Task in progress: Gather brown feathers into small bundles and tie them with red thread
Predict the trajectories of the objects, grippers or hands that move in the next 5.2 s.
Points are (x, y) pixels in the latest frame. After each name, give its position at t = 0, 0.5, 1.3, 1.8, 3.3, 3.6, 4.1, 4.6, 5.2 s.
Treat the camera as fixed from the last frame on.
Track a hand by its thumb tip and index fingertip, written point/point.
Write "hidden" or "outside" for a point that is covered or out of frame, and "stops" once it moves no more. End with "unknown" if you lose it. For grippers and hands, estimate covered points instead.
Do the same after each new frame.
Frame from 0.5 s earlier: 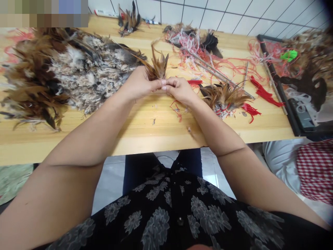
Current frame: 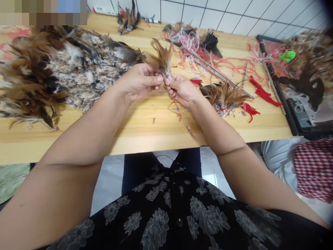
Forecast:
small bunch of brown feathers: (164, 60) (155, 62) (167, 61) (161, 67) (181, 53) (178, 54) (169, 59) (165, 62) (167, 60)
single brown feather: hidden hidden hidden hidden (149, 74) (159, 71) (159, 66) hidden hidden
left hand: (169, 83)/(162, 78) (171, 71)/(158, 76) (169, 75)/(156, 67) (179, 70)/(168, 68) (161, 93)/(162, 95) (159, 82)/(158, 83) (165, 70)/(155, 73) (169, 71)/(155, 76) (173, 75)/(161, 80)
right hand: (159, 75)/(167, 83) (152, 76)/(161, 86) (163, 73)/(169, 82) (160, 78)/(165, 88) (176, 64)/(177, 75) (173, 66)/(173, 78) (167, 69)/(166, 82) (158, 75)/(166, 84) (157, 73)/(167, 84)

